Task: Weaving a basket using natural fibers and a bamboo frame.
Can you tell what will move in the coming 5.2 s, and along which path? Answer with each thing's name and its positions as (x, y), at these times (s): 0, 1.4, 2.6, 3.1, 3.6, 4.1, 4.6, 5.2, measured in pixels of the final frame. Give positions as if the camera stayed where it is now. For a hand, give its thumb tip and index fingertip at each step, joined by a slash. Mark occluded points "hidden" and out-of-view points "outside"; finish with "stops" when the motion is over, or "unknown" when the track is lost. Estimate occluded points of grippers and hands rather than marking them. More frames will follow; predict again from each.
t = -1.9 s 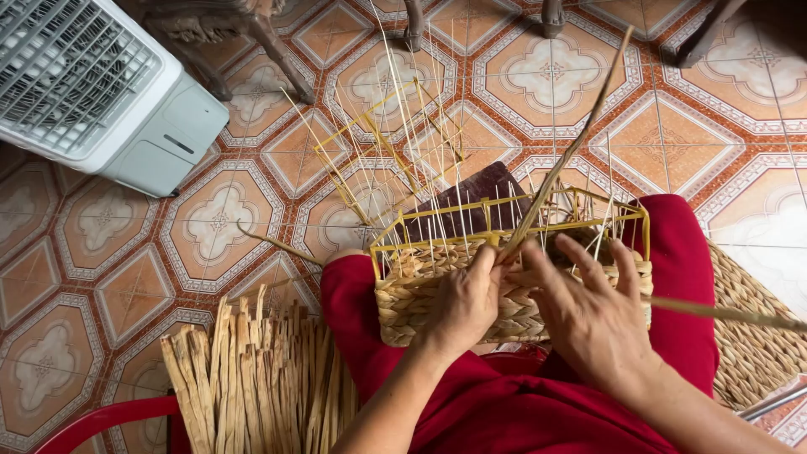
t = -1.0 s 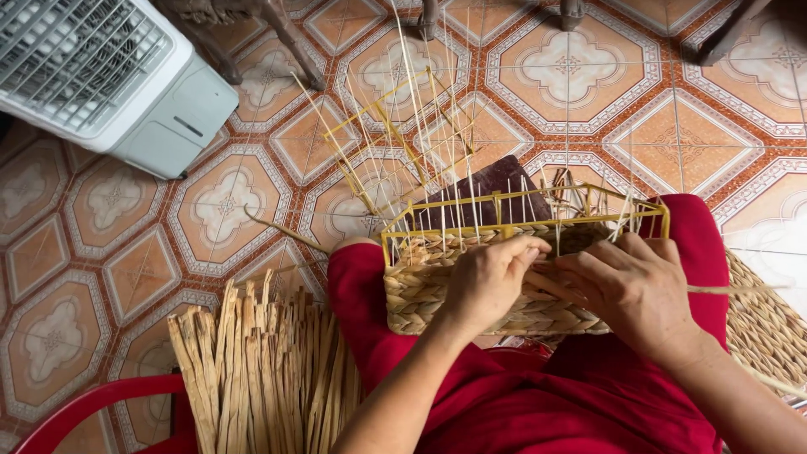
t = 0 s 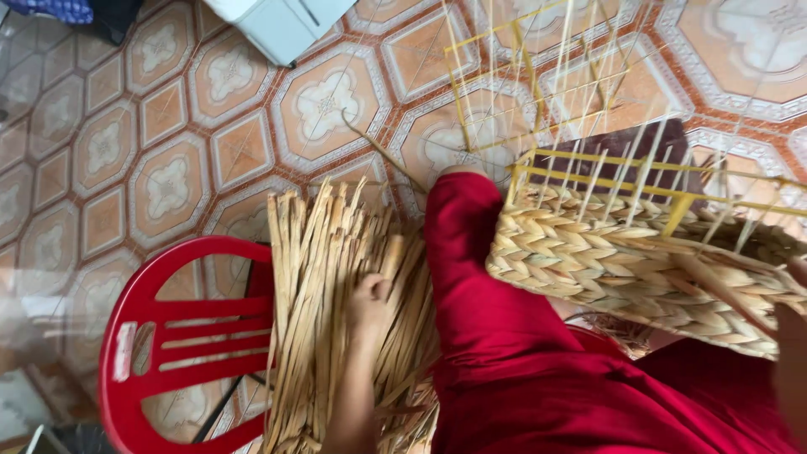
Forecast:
woven basket with yellow frame: hidden (662, 255) (666, 258) (656, 258) (659, 265) (658, 261) (646, 264) (644, 261)
long dried fiber strand: (392, 259) outside (792, 287) outside outside outside outside outside
left hand: (382, 287)/(383, 286) (672, 256)/(673, 246) (702, 271)/(703, 262) (685, 262)/(681, 259) (690, 260)/(687, 261) (684, 254)/(683, 256) (689, 267)/(692, 266) (671, 261)/(692, 241)

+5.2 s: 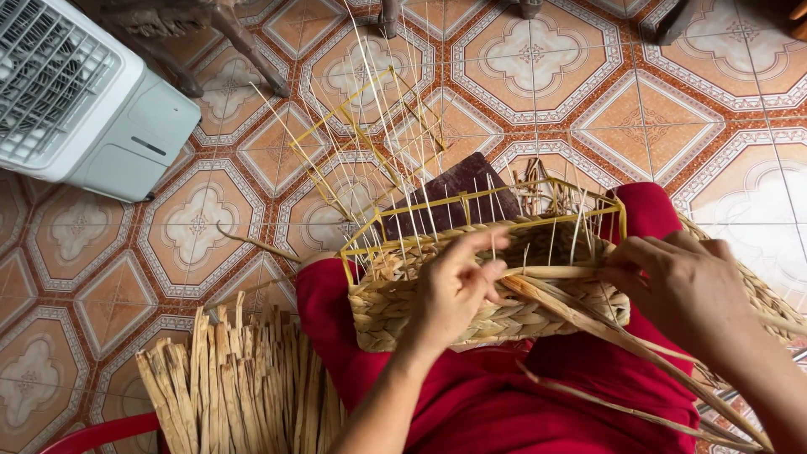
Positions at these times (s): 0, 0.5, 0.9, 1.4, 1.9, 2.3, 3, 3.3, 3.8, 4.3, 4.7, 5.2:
long dried fiber strand: (630, 272) (647, 248) (677, 243) (663, 267) (648, 300) (661, 251) (634, 271) (633, 273) (642, 272) (648, 296) (598, 304) (631, 267)
left hand: (499, 270)/(506, 248) (526, 253)/(521, 246) (546, 277)/(552, 267) (521, 259)/(527, 259) (516, 265)/(525, 257) (520, 265)/(524, 263) (554, 284)/(538, 250) (550, 278)/(538, 265) (531, 250)/(522, 242) (541, 258)/(533, 261) (541, 259)/(539, 256) (539, 260)/(535, 233)
right hand: (607, 281)/(619, 270) (565, 311)/(580, 290) (585, 270)/(567, 245) (544, 287)/(552, 274) (567, 273)/(567, 227) (556, 277)/(555, 261) (588, 280)/(624, 268) (595, 284)/(627, 273) (574, 335)/(581, 309) (589, 286)/(578, 265) (575, 275)/(570, 261) (619, 270)/(644, 261)

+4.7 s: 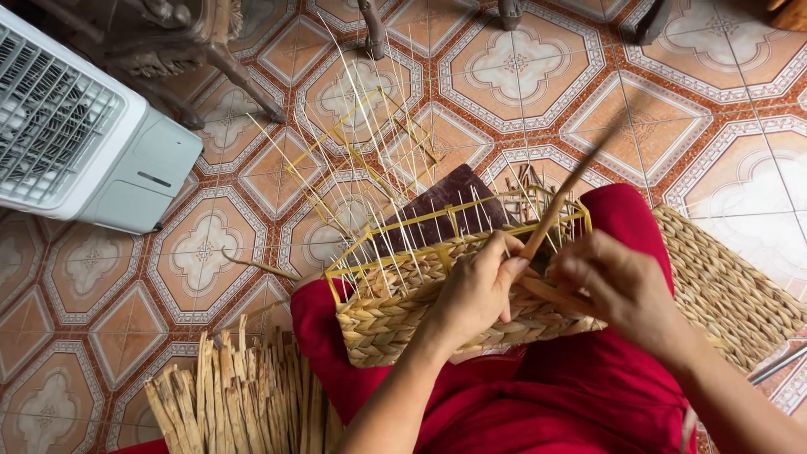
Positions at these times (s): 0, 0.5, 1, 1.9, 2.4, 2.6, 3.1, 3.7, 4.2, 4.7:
long dried fiber strand: (586, 306) (619, 267) (616, 262) (668, 215) (665, 290) (659, 310) (683, 261) (592, 353) (644, 251) (626, 293)
left hand: (528, 264)/(527, 261) (524, 265)/(518, 239) (553, 270)/(556, 258) (538, 253)/(534, 256) (544, 267)/(547, 259) (544, 270)/(545, 260) (559, 251)/(556, 253) (556, 252)/(548, 249) (560, 252)/(555, 254) (571, 253)/(573, 254)
right hand: (561, 278)/(556, 265) (607, 271)/(632, 261) (612, 268)/(628, 255) (577, 291)/(564, 251) (554, 265)/(559, 242) (568, 267)/(566, 254) (650, 270)/(613, 237) (598, 294)/(588, 254) (741, 271)/(764, 199) (598, 290)/(610, 242)

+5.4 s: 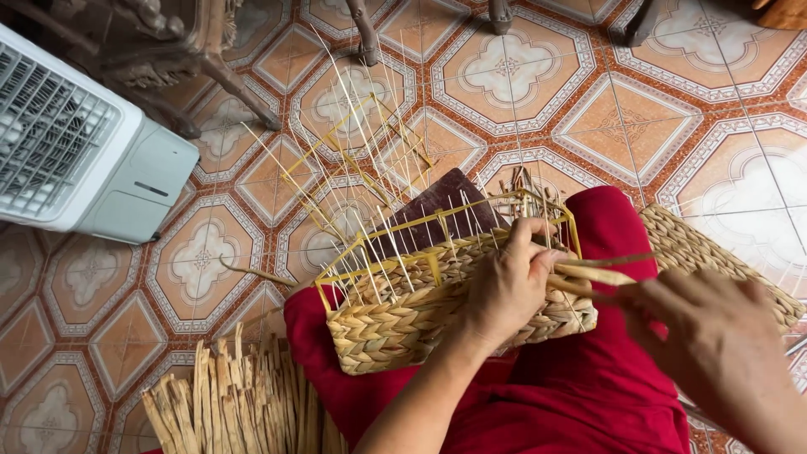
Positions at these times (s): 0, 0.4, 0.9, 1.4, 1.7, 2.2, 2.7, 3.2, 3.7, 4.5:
woven basket with yellow frame: (455, 289) (454, 293) (454, 293) (452, 292) (454, 290) (455, 295) (454, 284) (525, 215) (506, 304) (494, 324)
long dried fiber strand: (599, 275) (547, 211) (523, 206) (571, 229) (617, 240) (652, 238) (593, 196) (502, 131) (524, 315) hidden
left hand: (554, 249)/(543, 232) (578, 283)/(563, 277) (563, 251)/(557, 246) (528, 240)/(536, 235) (561, 268)/(563, 244) (553, 253)/(558, 239) (586, 229)/(573, 226) (405, 203)/(389, 195) (417, 349)/(406, 326) (411, 383)/(406, 375)
right hand: (621, 316)/(629, 300) (573, 276)/(561, 242) (585, 238)/(575, 231) (614, 239)/(603, 237) (659, 217)/(637, 222) (598, 303)/(592, 258) (590, 235)/(583, 217) (653, 236)/(639, 189) (610, 336)/(611, 276) (441, 365)/(440, 354)

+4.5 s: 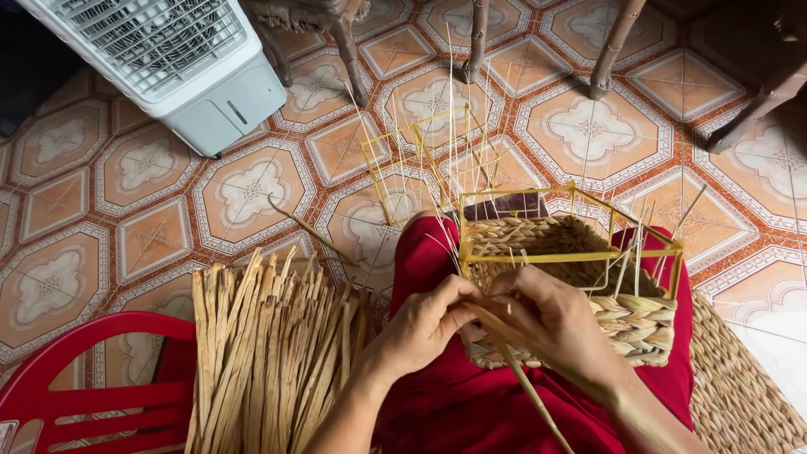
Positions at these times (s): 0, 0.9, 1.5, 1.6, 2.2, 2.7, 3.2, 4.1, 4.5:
woven basket with yellow frame: (567, 280) (567, 276) (570, 274) (570, 275) (576, 272) (568, 276) (558, 263) (559, 261) (585, 270)
long dried fiber strand: hidden hidden hidden hidden hidden hidden (348, 315) (546, 375) (756, 435)
left hand: (477, 307)/(476, 298) (488, 281)/(498, 280) (506, 303)/(503, 298) (504, 297)/(502, 295) (526, 292)/(529, 289) (515, 294)/(511, 282) (356, 310)/(347, 306) (538, 389)/(538, 348) (525, 304)/(516, 284)
right hand: (500, 307)/(500, 299) (544, 339)/(530, 313) (525, 313)/(522, 276) (530, 310)/(531, 298) (570, 314)/(590, 304) (560, 343)/(574, 320) (593, 318)/(594, 308) (625, 396)/(608, 362) (694, 400)/(676, 365)

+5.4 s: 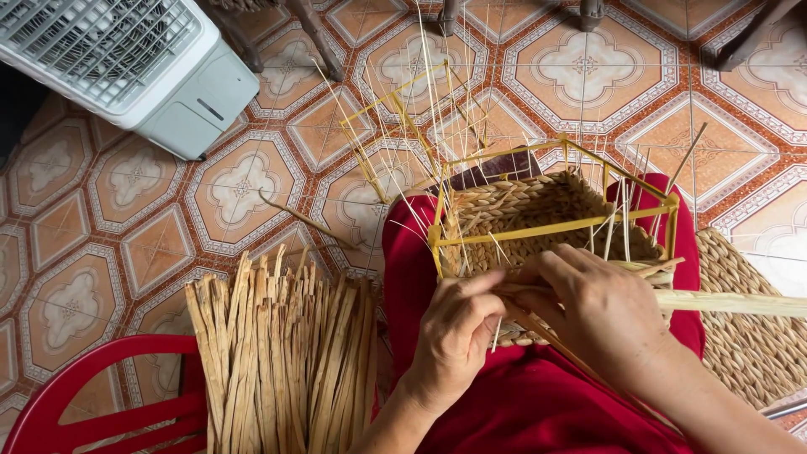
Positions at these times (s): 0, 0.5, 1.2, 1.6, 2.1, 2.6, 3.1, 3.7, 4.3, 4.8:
woven basket with yellow frame: (552, 247) (551, 248) (549, 250) (550, 249) (551, 247) (553, 245) (550, 247) (551, 243) (545, 222) (542, 216)
long dried fiber strand: (687, 300) (688, 318) (683, 350) (683, 353) (641, 295) (642, 283) (618, 273) (610, 317) (611, 352) (633, 339)
left hand: (508, 304)/(498, 304) (501, 282)/(496, 272) (501, 285)/(505, 276) (508, 286)/(503, 281) (513, 280)/(512, 276) (535, 288)/(537, 275) (531, 280)/(522, 269) (551, 307)/(547, 278) (537, 303)/(534, 288) (543, 314)/(534, 297)
right hand: (512, 304)/(526, 275) (539, 328)/(541, 287) (529, 313)/(534, 287) (536, 288)/(533, 267) (570, 286)/(555, 280) (581, 300)/(591, 271) (599, 300)/(599, 285) (623, 328)/(611, 291) unknown

